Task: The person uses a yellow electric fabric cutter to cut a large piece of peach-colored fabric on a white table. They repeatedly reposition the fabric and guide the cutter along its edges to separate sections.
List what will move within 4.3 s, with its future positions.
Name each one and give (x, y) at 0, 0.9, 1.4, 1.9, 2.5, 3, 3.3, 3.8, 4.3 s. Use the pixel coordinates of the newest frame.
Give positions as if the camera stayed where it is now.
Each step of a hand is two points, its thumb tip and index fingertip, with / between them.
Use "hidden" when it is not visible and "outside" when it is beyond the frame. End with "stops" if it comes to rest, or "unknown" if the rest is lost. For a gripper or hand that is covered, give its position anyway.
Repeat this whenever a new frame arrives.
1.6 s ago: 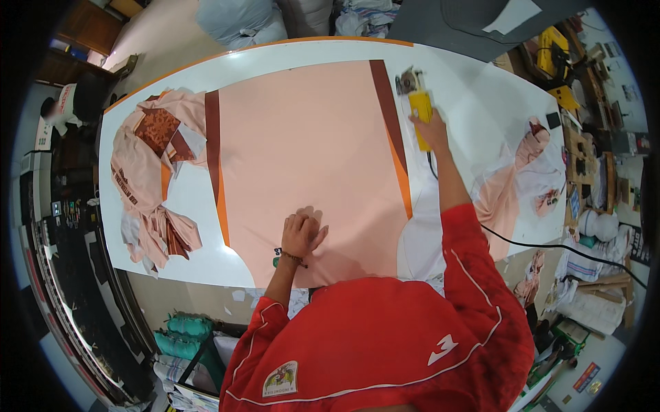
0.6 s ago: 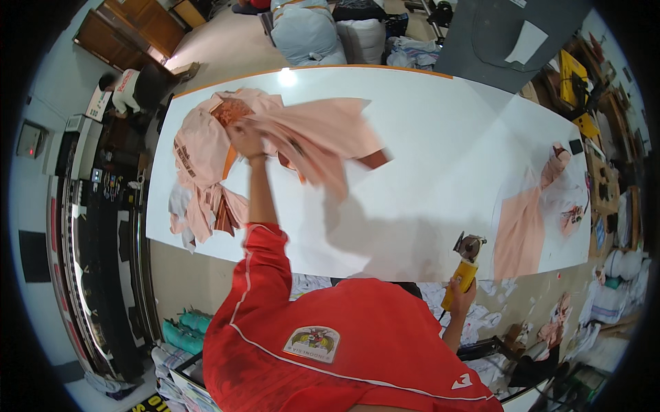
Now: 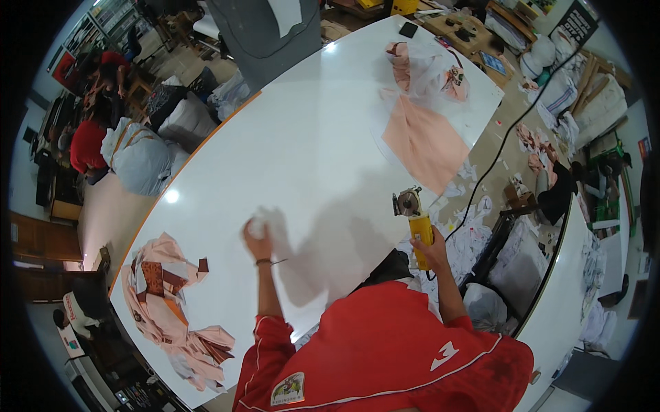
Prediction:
yellow electric fabric cutter: (418, 225) (449, 162) (406, 144) (351, 110) (376, 90) (410, 140) (408, 136) (410, 147) (416, 171)
peach sleeve panel with brown striped cuff: (425, 144) (368, 161) (326, 177) (323, 179) (319, 141) (302, 185) (304, 189) (307, 195) (307, 198)
left hand: (266, 224)/(251, 219) (284, 167)/(286, 161) (374, 220)/(333, 208) (285, 200)/(256, 190) (379, 204)/(344, 188) (336, 277)/(294, 252) (371, 257)/(333, 232) (371, 268)/(342, 244) (355, 270)/(319, 251)
right hand: (413, 240)/(420, 230) (446, 173)/(449, 168) (408, 156)/(408, 151) (356, 118)/(360, 115) (376, 98)/(378, 98) (411, 150)/(411, 148) (409, 143)/(408, 143) (409, 158)/(413, 154) (415, 185)/(422, 176)

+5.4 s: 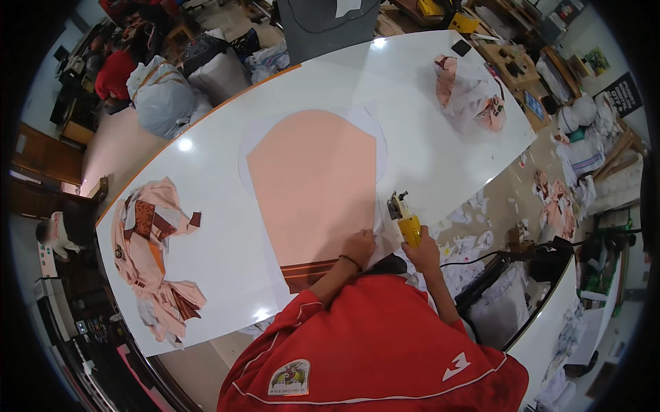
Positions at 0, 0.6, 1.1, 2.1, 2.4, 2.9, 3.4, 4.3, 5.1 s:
yellow electric fabric cutter: (407, 224) (395, 203) (394, 197) (395, 144) (398, 144) (403, 162) (389, 151) (347, 115) (305, 106)
left hand: (379, 243)/(371, 239) (370, 237)/(368, 233) (373, 240)/(371, 236) (374, 243)/(372, 238) (350, 260)/(315, 236) (333, 288)/(292, 260) (311, 303)/(303, 303) (346, 329)/(340, 334) (356, 328)/(351, 332)
right hand: (405, 244)/(420, 232) (390, 222)/(408, 213) (387, 213)/(406, 207) (388, 160)/(406, 154) (396, 162)/(409, 150) (416, 177)/(419, 161) (403, 166)/(404, 148) (363, 127)/(358, 109) (325, 105)/(309, 94)

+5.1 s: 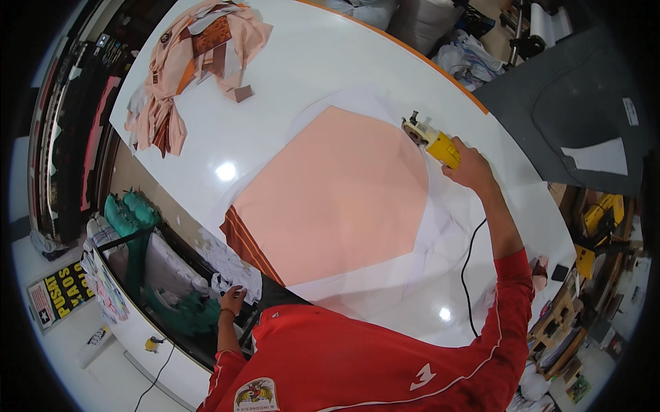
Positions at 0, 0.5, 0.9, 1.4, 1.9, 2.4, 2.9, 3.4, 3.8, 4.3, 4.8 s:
yellow electric fabric cutter: (437, 144) (414, 121) (394, 113) (375, 106) (358, 90) (454, 211) (382, 344) (387, 357) (402, 343) (400, 336) (412, 321)
peach sleeve panel with brown striped cuff: (335, 198) (335, 198) (335, 198) (335, 198) (335, 198) (328, 190) (334, 176) (414, 236) (408, 221) (393, 200) (391, 198)
left hand: (244, 291)/(239, 287) (250, 293)/(245, 290) (249, 296)/(245, 293) (251, 292)/(248, 289) (243, 249)/(233, 239) (270, 206)/(240, 180) (382, 171)/(362, 127) (434, 263)/(444, 231) (380, 160)/(381, 119) (431, 97)/(414, 68) (356, 270)/(374, 235)
right hand: (447, 169)/(454, 142) (429, 144)/(430, 114) (412, 135)/(411, 109) (396, 127)/(393, 98) (364, 113)/(376, 89) (441, 224)/(450, 216) (373, 348)/(378, 344) (375, 359)/(384, 354) (389, 348)/(397, 343) (386, 340)/(396, 334) (398, 327)/(409, 320)

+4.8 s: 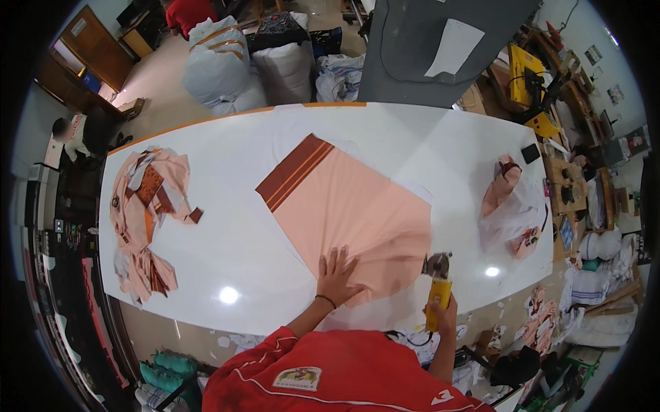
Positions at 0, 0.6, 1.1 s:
yellow electric fabric cutter: (439, 290) (431, 297) (436, 306)
peach sleeve panel with brown striped cuff: (349, 218) (323, 260) (334, 274)
left hand: (364, 288)/(356, 253) (352, 316)/(349, 287) (368, 344)/(376, 330)
right hand: (432, 303)/(438, 293) (426, 313)/(432, 303) (437, 323)/(448, 308)

